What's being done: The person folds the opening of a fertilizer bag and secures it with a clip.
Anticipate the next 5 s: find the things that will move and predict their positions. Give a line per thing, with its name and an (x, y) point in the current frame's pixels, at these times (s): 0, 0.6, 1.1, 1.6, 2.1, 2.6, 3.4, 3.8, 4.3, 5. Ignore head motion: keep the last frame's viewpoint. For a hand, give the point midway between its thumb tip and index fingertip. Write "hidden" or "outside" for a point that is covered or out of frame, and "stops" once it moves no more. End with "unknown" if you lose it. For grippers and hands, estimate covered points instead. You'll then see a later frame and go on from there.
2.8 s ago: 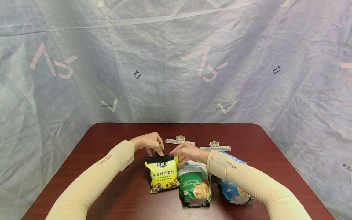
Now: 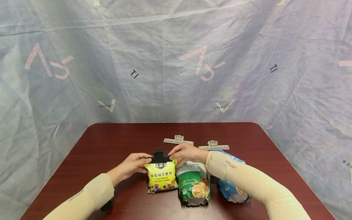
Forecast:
yellow fertilizer bag: (162, 177) (154, 179) (145, 182) (140, 186) (136, 190) stops
black bag clip: (159, 158) (153, 160) (145, 163) (141, 165) (138, 170) (136, 171) (136, 172) (136, 172) (138, 172) (140, 171)
left hand: (153, 160) (146, 161) (138, 163) (133, 165) (129, 168) (128, 170) (128, 169) (129, 170) stops
right hand: (170, 158) (163, 160) (155, 164) (150, 167) (146, 170) (145, 171) (145, 173) (145, 173) (146, 173) (150, 172)

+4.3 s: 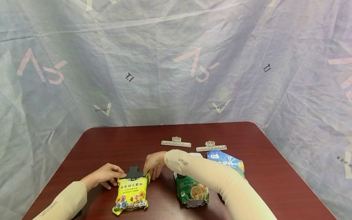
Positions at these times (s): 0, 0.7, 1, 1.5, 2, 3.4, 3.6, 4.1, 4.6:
left hand: (126, 175) (125, 177) (124, 177) (124, 170) (132, 160) (172, 154) (175, 155) (178, 158) (178, 158)
right hand: (144, 176) (148, 175) (150, 174) (158, 167) (165, 160) (186, 150) (187, 150) (188, 153) (189, 154)

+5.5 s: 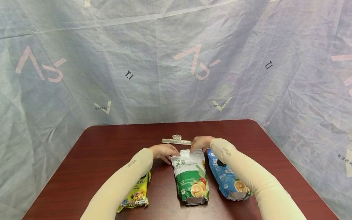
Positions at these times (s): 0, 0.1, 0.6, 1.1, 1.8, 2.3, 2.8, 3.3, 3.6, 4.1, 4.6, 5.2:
green and white fertilizer bag: (190, 177) (190, 177) (190, 176) (190, 176) (190, 176) (189, 176) (189, 175) (188, 173) (187, 172) (186, 171) (184, 169) (183, 164)
left hand: (181, 156) (180, 156) (179, 159) (179, 160) (178, 159) (178, 158) (176, 156) (176, 153) stops
right hand: (189, 153) (190, 153) (194, 154) (195, 152) (194, 152) (194, 150) (194, 148) (194, 146) (194, 145) (193, 144) (193, 142) (193, 139)

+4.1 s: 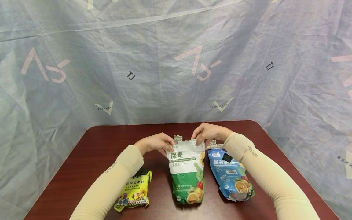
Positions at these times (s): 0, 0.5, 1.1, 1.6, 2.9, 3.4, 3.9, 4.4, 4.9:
green and white fertilizer bag: (186, 171) (184, 168) (183, 164) (183, 160) (183, 158) stops
right hand: (194, 144) (193, 142) (193, 139) (193, 137) (193, 138) (190, 136) (191, 133) (190, 143) (190, 146)

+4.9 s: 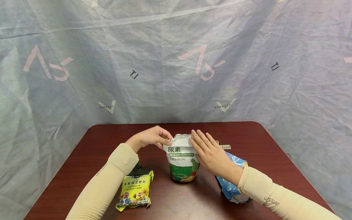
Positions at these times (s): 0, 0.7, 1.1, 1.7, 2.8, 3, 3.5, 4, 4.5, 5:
left hand: (173, 145) (172, 144) (172, 145) (171, 146) (170, 147) (170, 146) (173, 145) (175, 145) (179, 150) (179, 151)

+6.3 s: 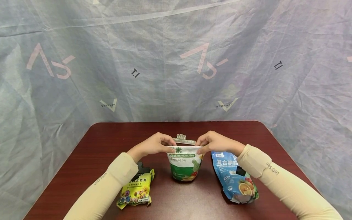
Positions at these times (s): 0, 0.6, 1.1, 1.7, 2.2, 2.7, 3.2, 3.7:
right hand: (197, 153) (198, 153) (198, 154) (198, 153) (197, 153) (196, 152) (199, 142) (198, 133)

